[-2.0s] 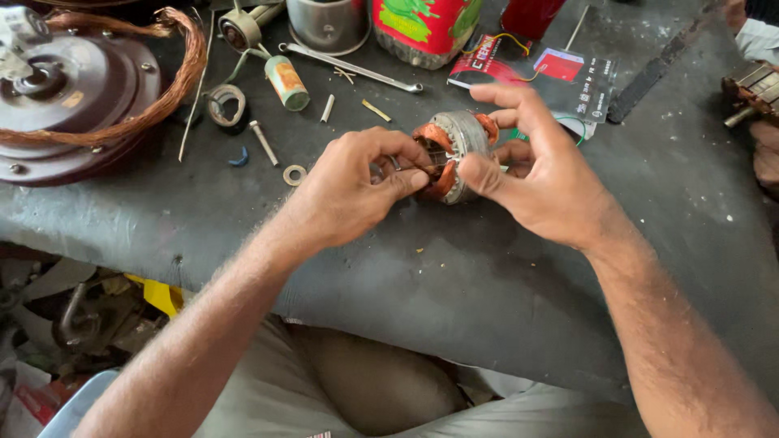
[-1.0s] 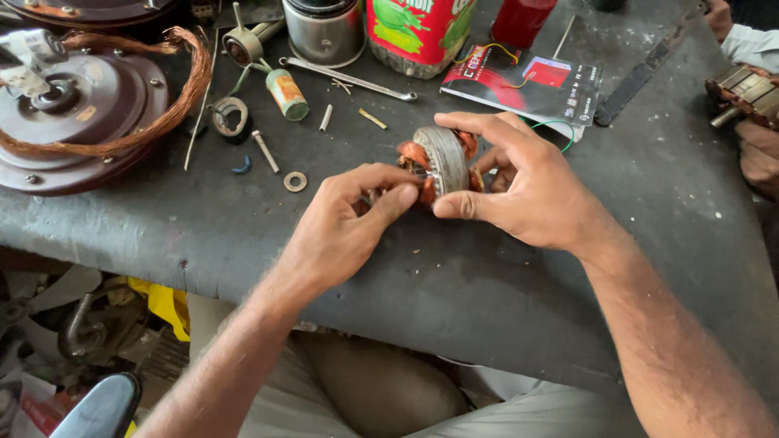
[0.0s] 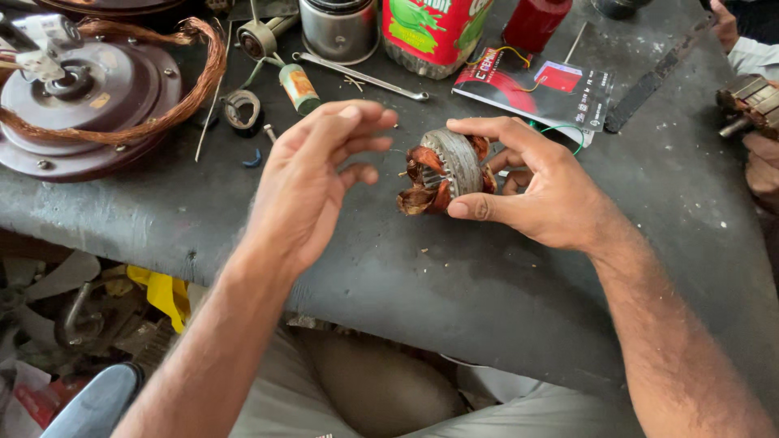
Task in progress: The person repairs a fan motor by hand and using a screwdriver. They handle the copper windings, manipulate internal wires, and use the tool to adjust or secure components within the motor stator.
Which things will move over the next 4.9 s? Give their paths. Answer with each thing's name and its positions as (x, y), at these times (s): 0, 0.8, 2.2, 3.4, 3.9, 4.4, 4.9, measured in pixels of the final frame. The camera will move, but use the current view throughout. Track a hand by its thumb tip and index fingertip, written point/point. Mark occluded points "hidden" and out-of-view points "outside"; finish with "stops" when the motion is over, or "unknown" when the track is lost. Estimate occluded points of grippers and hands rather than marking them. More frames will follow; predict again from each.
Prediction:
motor stator with copper windings: (447, 170) (448, 175) (471, 165) stops
left hand: (347, 116)/(374, 114) (427, 220)/(403, 140) (472, 196)/(462, 113) (472, 197)/(468, 120) (463, 220)/(486, 183) (477, 210)/(476, 197) (508, 268)/(489, 258)
right hand: (454, 217)/(452, 131) (487, 179)/(473, 128) (499, 224)/(494, 188) (504, 198)/(505, 150) (504, 193)/(495, 148) (502, 195)/(492, 152) (505, 179)/(499, 148)

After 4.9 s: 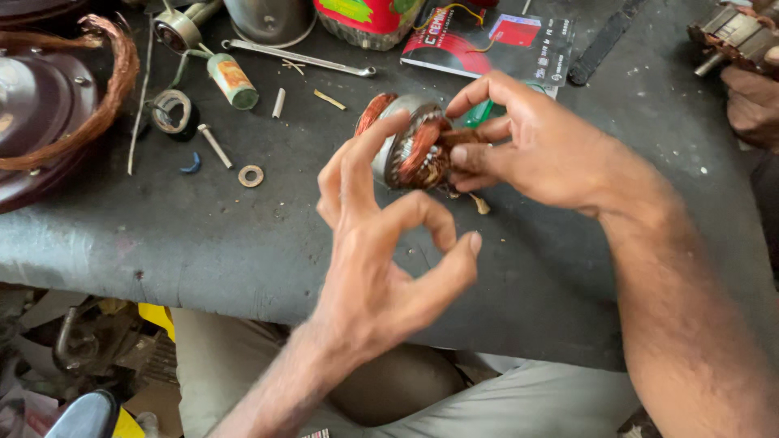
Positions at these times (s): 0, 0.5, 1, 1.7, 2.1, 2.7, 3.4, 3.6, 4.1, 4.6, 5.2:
motor stator with copper windings: (408, 144) (416, 124) (396, 146) (399, 141) (394, 147) (392, 149) (367, 161) (378, 159) (351, 181) (333, 193) (343, 194)
left hand: (462, 252)/(439, 243) (442, 194)/(441, 142) (396, 215)/(391, 200) (398, 178)/(385, 100) (385, 183)/(375, 104) (390, 194)/(365, 115) (426, 176)/(352, 122) (401, 174)/(354, 122) (344, 217)/(334, 145) (335, 242)/(307, 167) (334, 239)/(311, 165)
right hand: (454, 154)/(447, 119) (453, 151)/(446, 120) (446, 160)/(432, 128) (441, 165)/(443, 125) (451, 177)/(445, 151) (430, 164)/(421, 122) (440, 178)/(422, 160) (439, 180)/(434, 154) (398, 231)/(387, 194) (391, 258)/(367, 237) (393, 209)/(401, 207)

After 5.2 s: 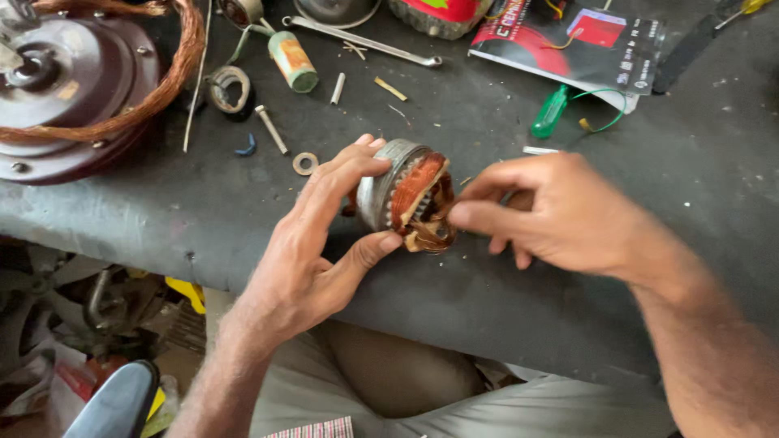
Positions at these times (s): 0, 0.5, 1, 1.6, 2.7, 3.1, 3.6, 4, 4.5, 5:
motor stator with copper windings: (403, 192) (400, 190) (401, 186) (403, 191) (456, 129) (482, 151) (485, 142) (442, 142) (436, 151) (437, 151)
left hand: (394, 242)/(377, 160) (388, 235)/(375, 150) (388, 230)/(375, 149) (394, 240)/(376, 152) (476, 187)/(438, 92) (527, 266)/(525, 180) (481, 183)/(453, 89) (452, 149)/(439, 80) (447, 161)/(425, 100) (438, 163)/(428, 88)
right hand: (454, 213)/(458, 209) (446, 229)/(472, 215) (428, 251)/(421, 218) (445, 267)/(422, 239) (504, 118)/(476, 94) (521, 108)/(488, 103) (531, 89)/(489, 88) (470, 181)/(497, 170) (464, 231)/(454, 204) (541, 112)/(562, 118)

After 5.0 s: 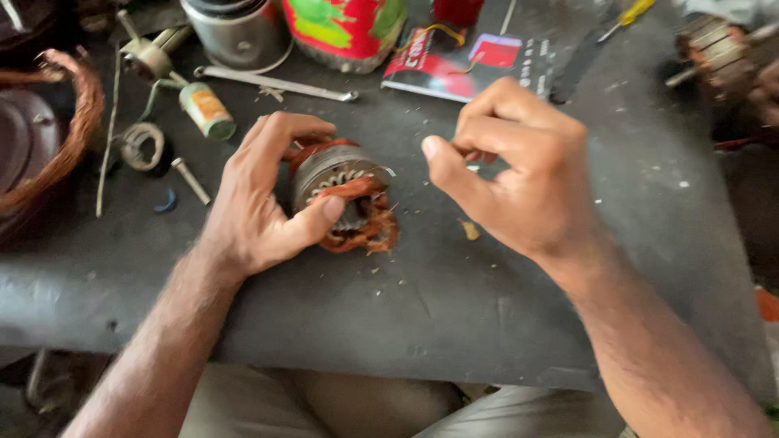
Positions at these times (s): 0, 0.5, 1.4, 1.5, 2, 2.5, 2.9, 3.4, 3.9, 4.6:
motor stator with copper windings: (341, 193) (345, 196) (337, 209) (324, 210) (304, 211) (321, 206) (327, 205) (331, 203) (322, 201) (335, 204)
yellow-handled screwdriver: (628, 17) (628, 17) (570, 41) (575, 66) (402, 222) (404, 273) (404, 267) (404, 264) (383, 247) (409, 264)
left hand: (341, 207)/(324, 133) (342, 224)/(324, 132) (328, 239)/(303, 138) (312, 248)/(284, 142) (338, 264)/(251, 153) (344, 267)/(280, 153) (347, 263)/(281, 152) (351, 260)/(286, 152) (351, 252)/(273, 152) (357, 258)/(296, 159)
right hand: (426, 149)/(449, 151) (487, 84)/(503, 83) (592, 33)/(586, 40) (602, 73)/(596, 74) (393, 205)/(389, 192) (377, 282)/(371, 258) (373, 269)/(363, 248) (367, 263)/(360, 241) (369, 253)/(351, 229) (382, 265)/(367, 239)

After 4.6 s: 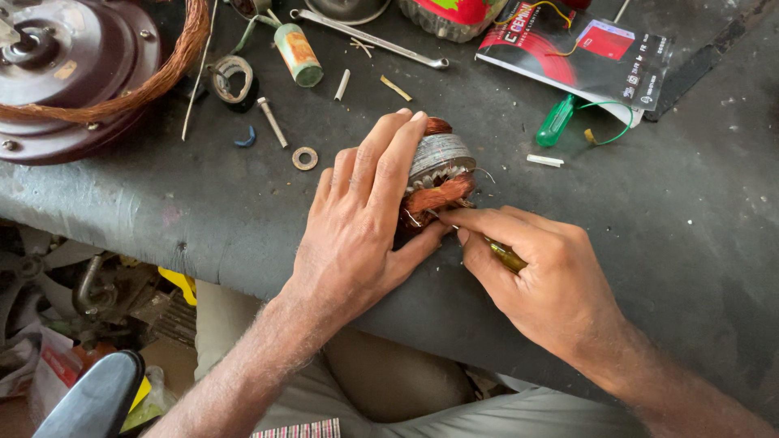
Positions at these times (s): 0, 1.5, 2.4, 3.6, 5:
yellow-handled screwdriver: (492, 247) (481, 213) (467, 223) (461, 222) (495, 224)
left hand: (440, 231)/(413, 116) (444, 211)/(386, 113) (429, 233)/(424, 127) (426, 236)/(424, 132) (438, 227)/(415, 124)
right hand: (466, 243)/(455, 213) (481, 222)/(473, 187) (442, 223)/(444, 204) (437, 217)/(450, 203) (459, 217)/(461, 195)

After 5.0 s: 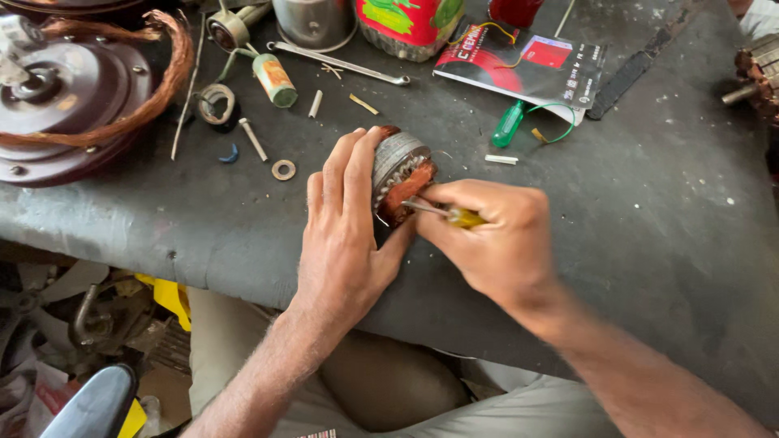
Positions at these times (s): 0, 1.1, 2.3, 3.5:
motor stator with copper windings: (400, 174) (392, 172) (385, 176) (386, 180)
yellow-handled screwdriver: (453, 215) (471, 210) (438, 208) (465, 212)
right hand: (421, 211)/(421, 191) (444, 215)/(439, 199) (439, 199)/(439, 214) (442, 207)/(446, 217)

